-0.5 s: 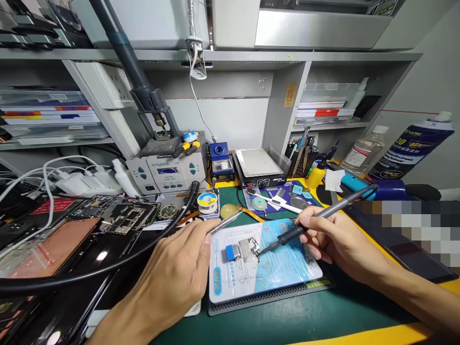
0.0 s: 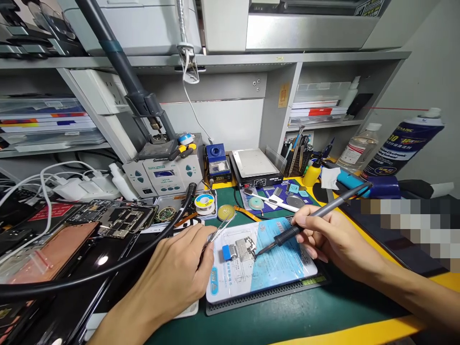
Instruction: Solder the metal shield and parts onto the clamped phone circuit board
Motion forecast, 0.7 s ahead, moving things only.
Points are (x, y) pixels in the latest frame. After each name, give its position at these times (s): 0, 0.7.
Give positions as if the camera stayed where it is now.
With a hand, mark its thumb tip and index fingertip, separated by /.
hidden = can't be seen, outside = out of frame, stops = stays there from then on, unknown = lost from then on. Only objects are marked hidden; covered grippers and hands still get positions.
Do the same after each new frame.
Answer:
left hand: (210, 243)/(218, 236) (217, 261)/(223, 248)
right hand: (292, 215)/(299, 229) (291, 209)/(292, 218)

